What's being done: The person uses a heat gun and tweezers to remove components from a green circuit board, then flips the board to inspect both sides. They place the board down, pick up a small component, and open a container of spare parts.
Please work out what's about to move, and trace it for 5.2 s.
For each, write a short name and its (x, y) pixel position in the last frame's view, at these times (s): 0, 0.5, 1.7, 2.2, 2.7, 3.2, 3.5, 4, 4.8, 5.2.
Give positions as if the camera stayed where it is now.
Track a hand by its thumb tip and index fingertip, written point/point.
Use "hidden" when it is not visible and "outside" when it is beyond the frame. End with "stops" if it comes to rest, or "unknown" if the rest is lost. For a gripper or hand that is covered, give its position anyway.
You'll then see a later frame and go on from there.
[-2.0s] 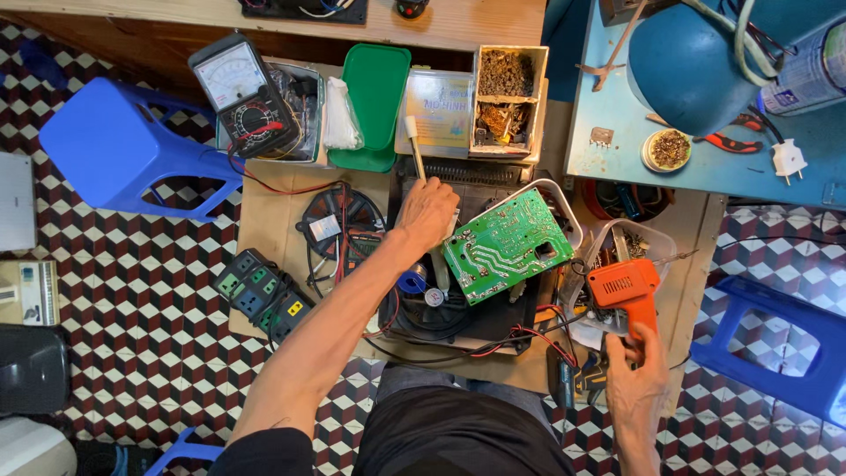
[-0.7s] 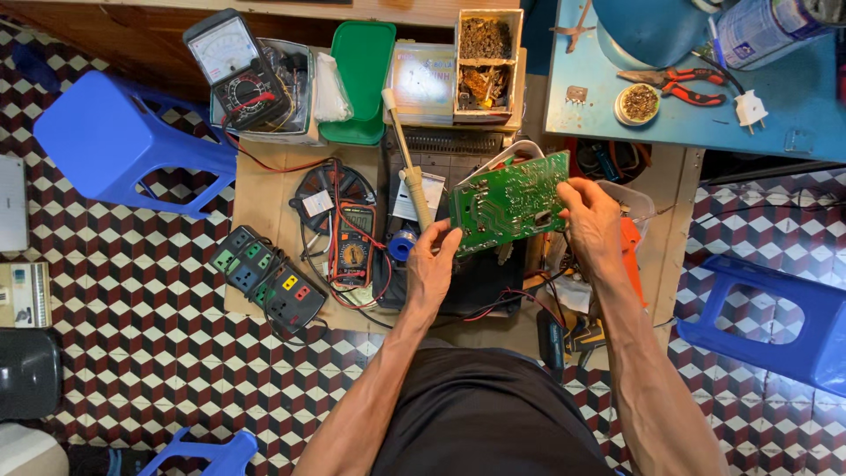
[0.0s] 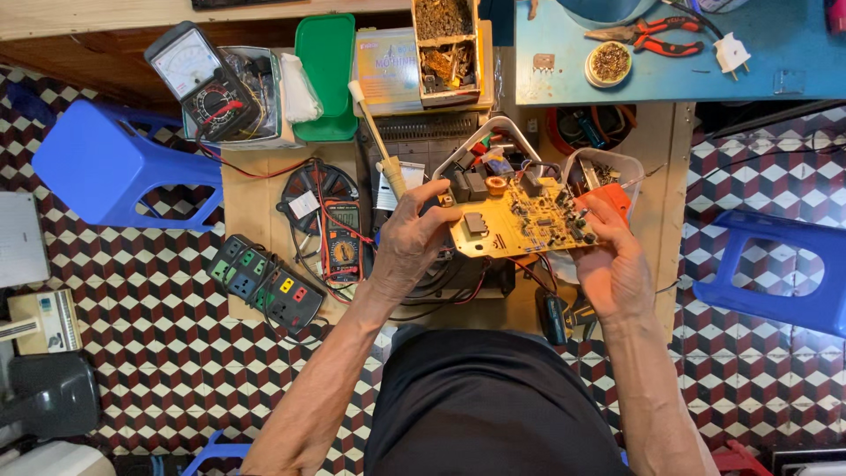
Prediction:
green and yellow circuit board: (518, 216) (499, 221) (499, 223) (495, 227) (502, 249) (499, 258) (501, 256) (503, 256) (498, 260) (506, 253)
left hand: (450, 222)/(455, 210) (434, 232)/(431, 219) (424, 228)/(428, 218) (425, 230)/(426, 220) (431, 245)/(436, 221) (489, 252)/(483, 221) (487, 250)/(485, 220) (487, 253)/(482, 224) (482, 251)/(475, 221) (477, 248)/(476, 218)
right hand: (600, 222)/(588, 199) (578, 236)/(579, 200) (571, 212)/(556, 205) (572, 218)/(548, 200) (546, 256)/(543, 228) (537, 265)/(539, 233) (536, 264)/(540, 232) (537, 266)/(542, 231) (537, 261)/(532, 244) (531, 249)/(524, 237)

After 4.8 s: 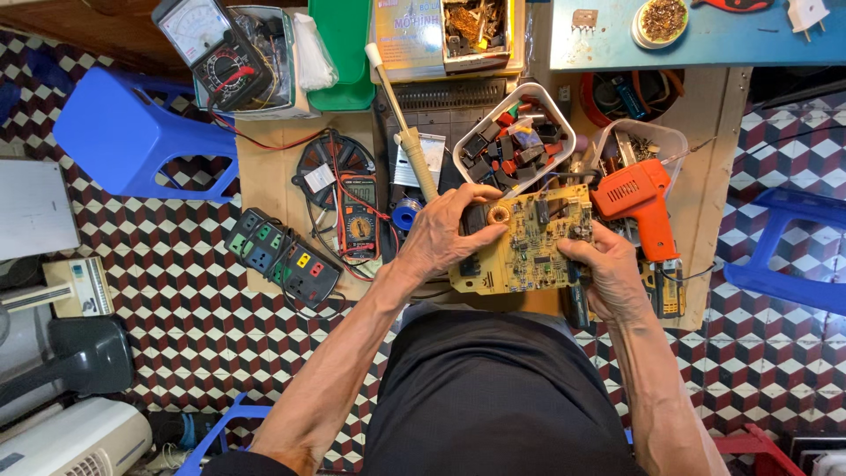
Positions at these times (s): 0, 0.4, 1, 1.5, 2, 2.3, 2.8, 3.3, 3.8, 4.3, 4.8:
green and yellow circuit board: (521, 241) (530, 234) (523, 231) (525, 231) (528, 237) (528, 240) (526, 244) (525, 242) (511, 233) (529, 187) (540, 145)
left hand: (505, 231)/(497, 198) (499, 227)/(499, 195) (492, 221)/(488, 199) (495, 221)/(488, 200) (501, 224)/(494, 203) (504, 226)/(497, 203) (504, 212)/(504, 198) (457, 211)/(466, 195) (468, 232)/(459, 190) (512, 178)/(481, 110) (522, 132)/(492, 59)
right hand: (563, 242)/(559, 224) (558, 230)/(551, 217) (547, 225)/(540, 221) (547, 227)/(541, 215) (555, 241)/(549, 222) (559, 242)/(552, 224) (569, 235)/(561, 223) (576, 240)/(565, 218) (553, 249)/(552, 228) (548, 225)/(556, 211) (561, 189)/(569, 172)

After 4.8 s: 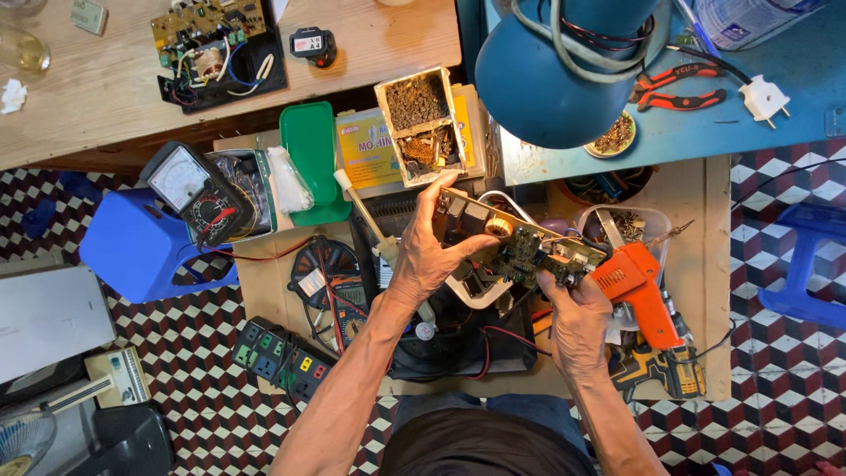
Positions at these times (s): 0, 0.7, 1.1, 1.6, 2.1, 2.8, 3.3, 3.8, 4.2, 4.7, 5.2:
green and yellow circuit board: (516, 245) (511, 240) (491, 258) (475, 274) (472, 278) (471, 285) (474, 286) (476, 285) (476, 285) (473, 288) (493, 275)
left hand: (493, 243)/(453, 175) (487, 243)/(449, 168) (465, 256)/(435, 181) (441, 274)/(414, 204) (438, 281)/(413, 210) (435, 289)/(412, 226) (436, 290)/(415, 228) (437, 291)/(414, 230) (434, 282)/(416, 232) (417, 257)/(426, 234) (426, 272)/(427, 241)
right hand: (545, 279)/(552, 260) (538, 279)/(543, 264) (524, 295)/(527, 278) (506, 315)/(497, 293) (501, 324)/(487, 300) (495, 333)/(483, 310) (500, 332)/(487, 310) (493, 334)/(482, 311) (495, 335)/(481, 312) (522, 344)/(511, 311) (539, 277)/(529, 257)

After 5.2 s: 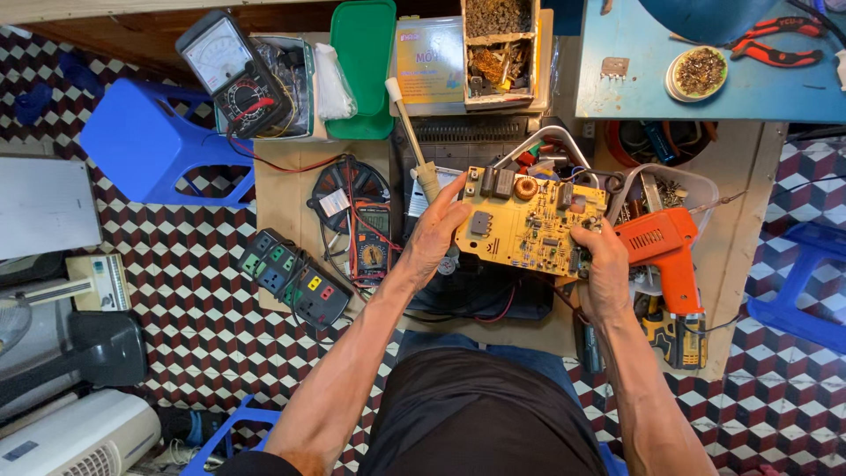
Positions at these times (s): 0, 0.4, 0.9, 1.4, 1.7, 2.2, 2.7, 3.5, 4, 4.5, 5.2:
green and yellow circuit board: (531, 221) (523, 212) (524, 207) (523, 207) (522, 204) (517, 205) (512, 206) (518, 206) stops
left hand: (466, 207)/(467, 180) (458, 205)/(465, 183) (459, 201)/(462, 178) (459, 201)/(461, 178) (461, 203)/(463, 176) (453, 205)/(458, 177) (461, 227)/(473, 217) (479, 226)/(484, 220) (475, 231)/(486, 224) (475, 232)/(484, 227) (462, 230)/(480, 217)
right hand: (579, 228)/(570, 208) (566, 218)/(564, 198) (586, 221)/(589, 201) (582, 222)/(589, 201) (578, 223)/(586, 200) (564, 235)/(583, 211) (559, 232)/(571, 207) (559, 244)/(558, 231) (567, 249)/(564, 243) (573, 251)/(569, 246) (579, 245)/(577, 233)

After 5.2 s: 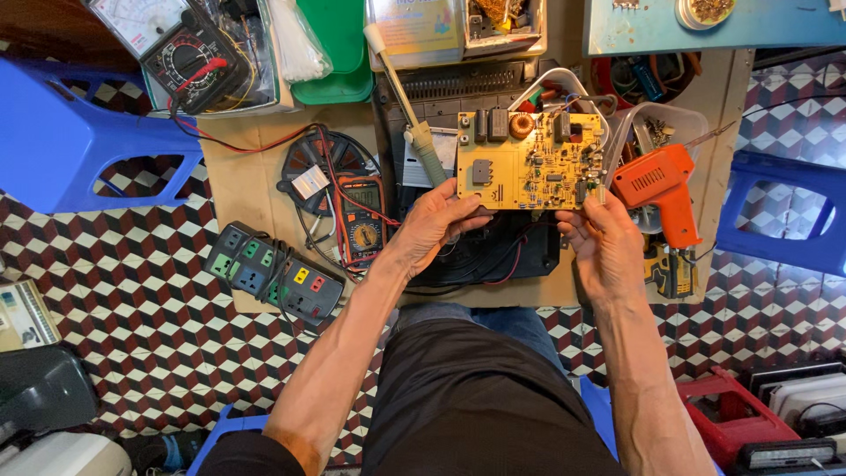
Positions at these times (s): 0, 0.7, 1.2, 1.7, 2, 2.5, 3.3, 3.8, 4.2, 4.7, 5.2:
green and yellow circuit board: (531, 161) (549, 151) (605, 119) (670, 67) (667, 59) (659, 63) (638, 83) (631, 84) (637, 82) (615, 101) (608, 105)
left hand: (474, 198)/(485, 183) (481, 186)/(494, 175) (513, 71)/(538, 79) outside/(593, 29) (576, 0)/(578, 39) (571, 2)/(583, 33) (558, 23)/(564, 59) (551, 28)/(561, 61) (546, 33)/(554, 71) (535, 44)/(547, 79) (527, 51)/(537, 89)
right hand: (593, 199)/(584, 189) (600, 204)/(592, 192) (575, 212)/(556, 207) (586, 185)/(552, 189) (584, 179)/(551, 188) (579, 182)/(543, 188) (572, 192)/(536, 199) (569, 192)/(534, 202) unknown

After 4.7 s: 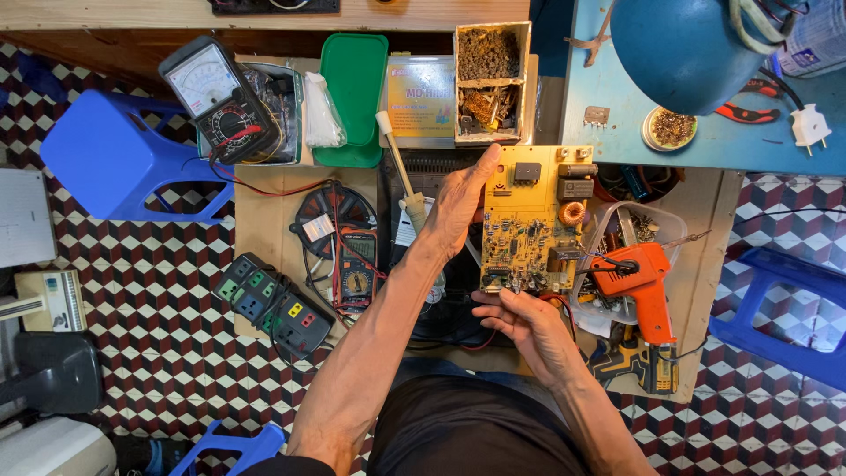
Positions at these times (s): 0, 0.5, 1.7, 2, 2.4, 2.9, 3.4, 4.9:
green and yellow circuit board: (537, 219) (532, 221) (498, 216) (502, 217) (493, 218) (489, 227) stops
left hand: (491, 154)/(508, 179) (487, 157)/(500, 185) (457, 167)/(476, 177) (467, 172)/(467, 172) (443, 182)/(441, 171) (398, 180)/(417, 185) (433, 191)/(436, 199) (570, 290)/(583, 318)
right hand: (511, 290)/(489, 293) (512, 291)/(489, 293) (516, 310)/(504, 305) (513, 305)/(501, 301) (518, 303)/(509, 303) (508, 299)/(503, 289) (499, 302)/(505, 276) outside/(820, 429)

